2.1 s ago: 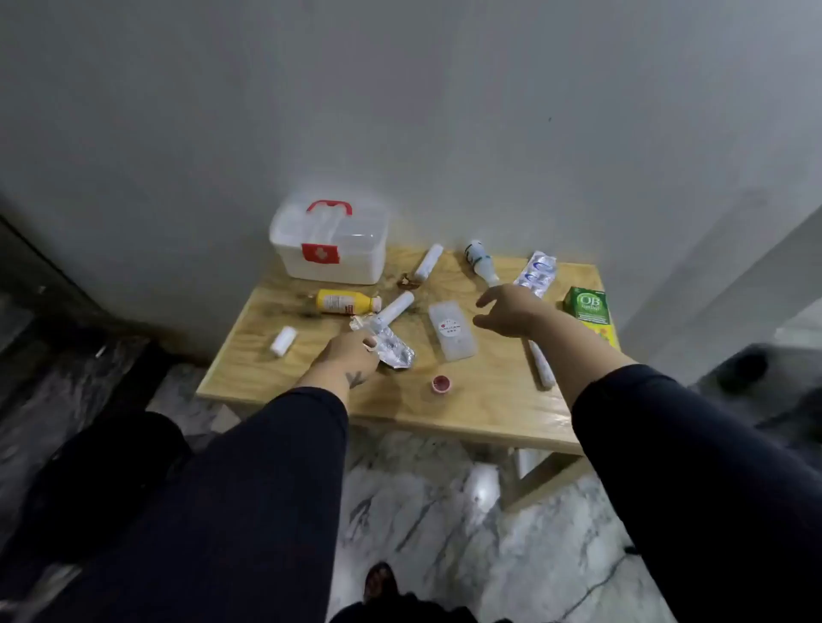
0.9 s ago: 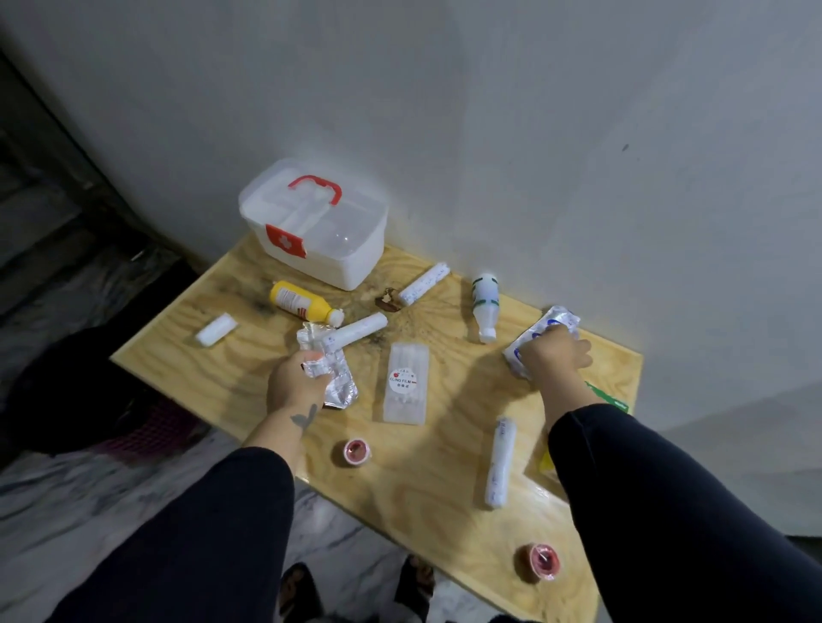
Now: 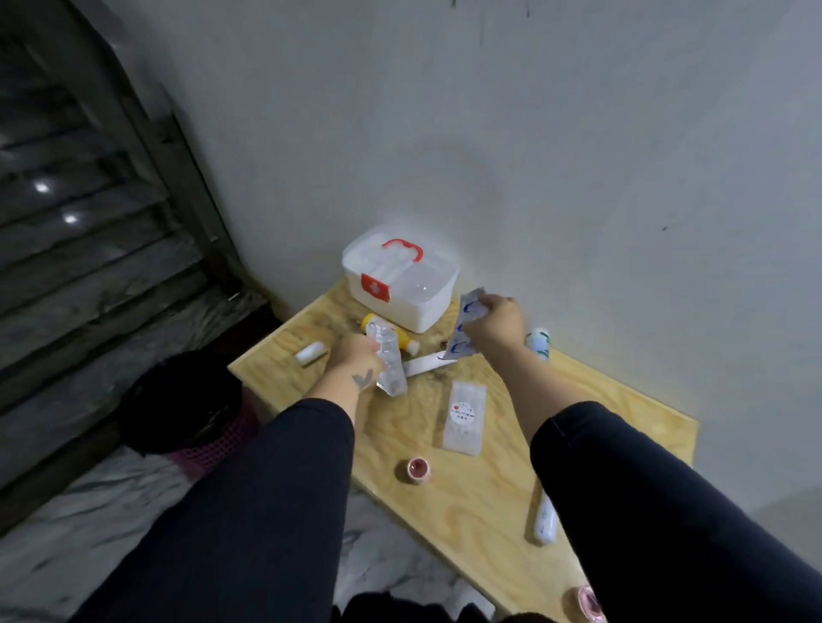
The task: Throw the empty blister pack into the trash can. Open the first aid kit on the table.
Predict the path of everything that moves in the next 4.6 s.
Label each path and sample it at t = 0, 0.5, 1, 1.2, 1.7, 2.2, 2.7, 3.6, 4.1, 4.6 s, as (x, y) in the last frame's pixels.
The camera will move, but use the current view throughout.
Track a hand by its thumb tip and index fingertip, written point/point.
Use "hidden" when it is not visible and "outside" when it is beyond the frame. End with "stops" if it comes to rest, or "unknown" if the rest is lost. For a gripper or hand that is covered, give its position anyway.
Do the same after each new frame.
silver blister pack: (388, 357) (252, 313) (30, 324) (14, 327) (89, 357) (138, 387) (96, 360) hidden hidden hidden
blue-printed blister pack: (465, 324) (308, 305) (64, 314) (37, 314) (101, 336) hidden hidden hidden hidden hidden
left hand: (378, 349)/(383, 351) (257, 330)/(253, 301) (52, 348)/(47, 317) (33, 351)/(28, 327) (87, 371)/(88, 359) (135, 396)/(137, 389) (116, 326)/(126, 317) (342, 271)/(367, 244) (364, 272)/(390, 240) (359, 274)/(385, 242)
right hand: (478, 328)/(473, 299) (317, 311)/(322, 273) (94, 321)/(106, 283) (70, 320)/(82, 289) (117, 348)/(120, 332) (155, 381)/(162, 371) (140, 319)/(149, 307) (362, 285)/(382, 255) (376, 290)/(396, 256) (364, 279)/(377, 255)

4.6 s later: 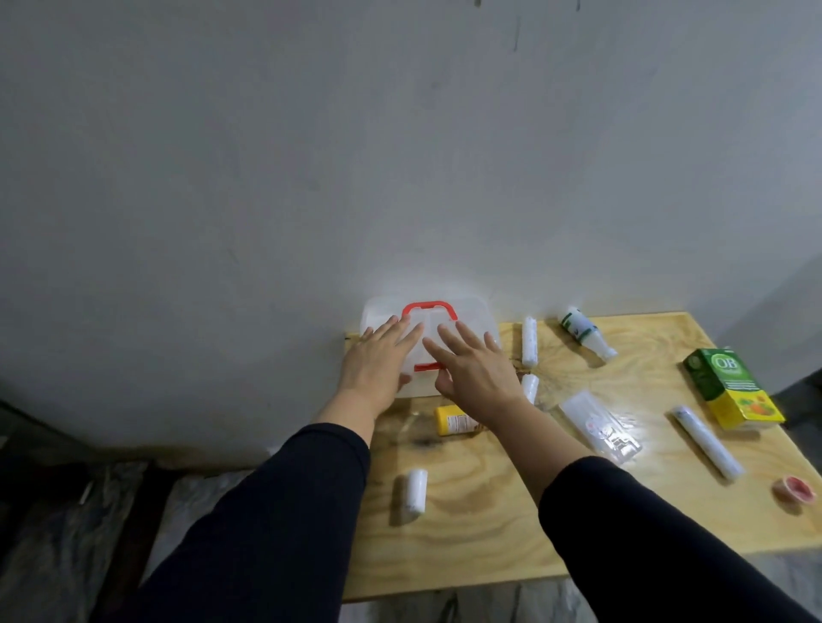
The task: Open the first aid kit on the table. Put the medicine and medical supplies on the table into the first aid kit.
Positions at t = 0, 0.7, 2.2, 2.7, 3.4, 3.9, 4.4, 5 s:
first aid kit with red handle: (428, 344) (429, 342) (434, 326) stops
green and yellow medicine box: (732, 388) (732, 388) (732, 388) (745, 386) (714, 317) (542, 308) (460, 345) (462, 362)
left hand: (409, 364)/(420, 311) (408, 292)/(413, 251) (575, 376)/(593, 366) (689, 385)/(684, 372) (639, 350)/(632, 345) (484, 361)/(455, 327) (451, 374)/(411, 336) (447, 373)/(410, 337)
right hand: (439, 367)/(425, 331) (489, 334)/(519, 297) (668, 418)/(681, 401) (757, 415)/(771, 398) (741, 338)/(734, 311) (558, 314)/(547, 284) (476, 347)/(458, 325) (503, 338)/(487, 324)

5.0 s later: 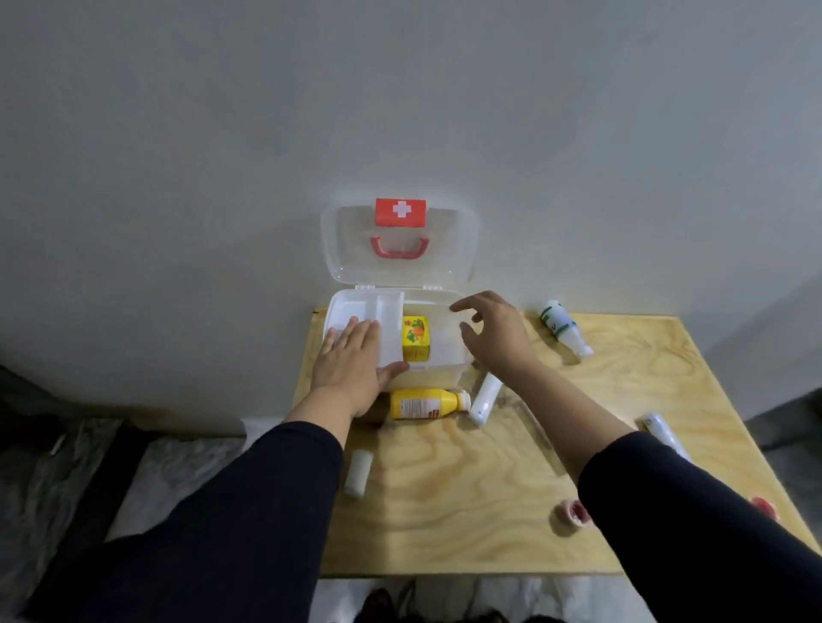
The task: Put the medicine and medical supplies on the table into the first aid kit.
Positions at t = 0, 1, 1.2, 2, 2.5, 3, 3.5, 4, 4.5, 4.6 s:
clear plastic packet with label: (539, 430) (513, 326) (464, 320) (413, 323) stops
yellow bottle: (428, 403) (428, 403) (428, 403) (428, 403) (428, 403) (429, 406) (493, 377) (466, 285) (439, 327) (440, 327)
right hand: (466, 325)/(453, 309) (522, 355)/(529, 318) (484, 331)/(471, 303) (403, 334)/(402, 309) (487, 335)/(484, 319) (462, 411)/(462, 394) (509, 349)/(501, 333) (487, 247)/(483, 236) (449, 307)/(440, 290) (447, 301)/(444, 286)

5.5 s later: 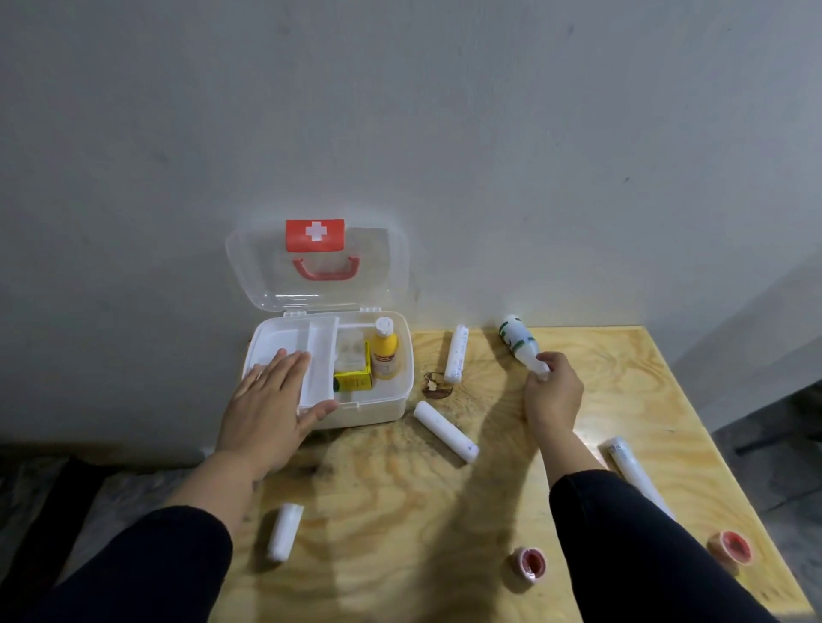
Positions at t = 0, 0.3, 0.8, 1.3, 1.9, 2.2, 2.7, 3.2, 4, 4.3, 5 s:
white bottle with green label: (523, 346) (536, 344) (415, 327) (381, 373) (387, 364) stops
white gauze roll: (446, 432) (446, 432) (446, 432) (438, 427) (428, 422) (447, 384) (457, 339) (417, 300) (334, 348) hidden hidden
white gauze roll with print: (456, 353) (456, 353) (456, 353) (456, 353) (456, 353) (456, 353) (467, 324) (436, 277) (356, 326) hidden hidden
left hand: (331, 399)/(305, 350) (341, 394)/(306, 346) (334, 393)/(303, 346) (333, 395)/(305, 346) (334, 394)/(305, 346) (333, 396)/(305, 346) (325, 400)/(305, 342) (333, 392)/(305, 344) (334, 391)/(304, 347) (337, 383)/(302, 333) (562, 419)/(543, 391)
right hand: (543, 376)/(540, 358) (542, 320)/(540, 309) (422, 282)/(426, 272) (380, 354)/(379, 345) (430, 426)/(423, 417) (447, 397)/(437, 386) (460, 351)/(459, 327) (416, 298)/(425, 264) (331, 347)/(333, 322) (345, 332)/(342, 305) (612, 411)/(593, 394)

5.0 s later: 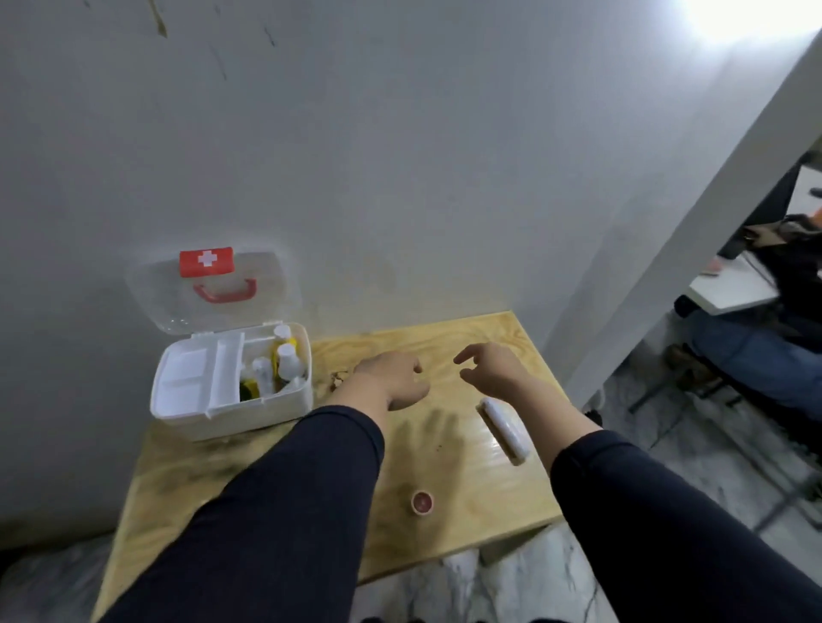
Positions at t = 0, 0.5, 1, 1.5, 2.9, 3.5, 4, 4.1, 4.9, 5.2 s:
long wrapped bandage roll: (505, 429) (496, 424) (345, 449) (210, 496) (221, 373) stops
short white gauze roll: (206, 525) (206, 525) (206, 520) (207, 515) (192, 395) stops
wide red tape roll: (572, 460) (572, 460) (572, 460) (572, 460) hidden hidden hidden (571, 457) (427, 481) hidden
left hand: (427, 381)/(418, 366) (439, 430)/(423, 419) (289, 469)/(278, 450) (149, 550)/(153, 532) (171, 411)/(157, 373) (342, 440)/(340, 415) (485, 453)/(472, 428) (491, 458)/(478, 435) (404, 499)/(386, 472) (366, 519)/(350, 499)
right hand: (465, 370)/(455, 362) (485, 419)/(474, 415) (329, 452)/(323, 435) (176, 548)/(209, 493) (215, 360)/(212, 340) (379, 446)/(398, 415) (566, 468)/(565, 444) (572, 467)/(566, 441) (429, 489)/(413, 470) (420, 505)/(404, 500)

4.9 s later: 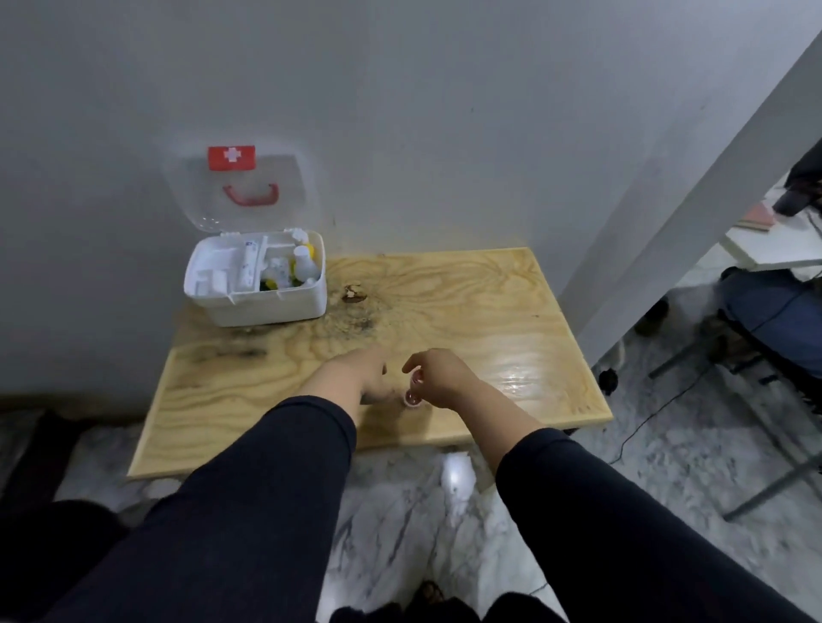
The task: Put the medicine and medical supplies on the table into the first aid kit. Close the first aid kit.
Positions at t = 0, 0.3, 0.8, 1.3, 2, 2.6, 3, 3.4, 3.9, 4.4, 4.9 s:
first aid kit with red handle: (253, 251) (253, 251) (253, 251) (253, 251) (253, 251) (253, 251) (238, 243) (235, 247) (240, 268) (244, 268) (250, 255)
small red tape roll: (411, 398) (405, 395) (284, 275) (212, 252) (208, 247) stops
wide red tape roll: (417, 379) hidden hidden hidden (224, 252) (220, 257) (220, 257) (220, 257) (220, 257) hidden hidden
left hand: (394, 387)/(381, 368) (358, 398)/(348, 386) (242, 330)/(239, 324) (214, 290)/(204, 252) (225, 291)/(220, 252) (222, 274)/(200, 244) (172, 158)/(166, 144) (181, 185)/(168, 155) (212, 305)/(188, 257) (233, 282)/(220, 235) (236, 271)/(229, 228)
right hand: (417, 382)/(406, 368) (408, 396)/(395, 393) (281, 278)/(282, 267) (213, 248)/(210, 245) (227, 251)/(222, 244) (218, 248)/(225, 224) (259, 177)/(282, 139) (239, 184)/(271, 156) (256, 291)/(280, 253) (247, 290)/(264, 241) (262, 273)/(263, 232)

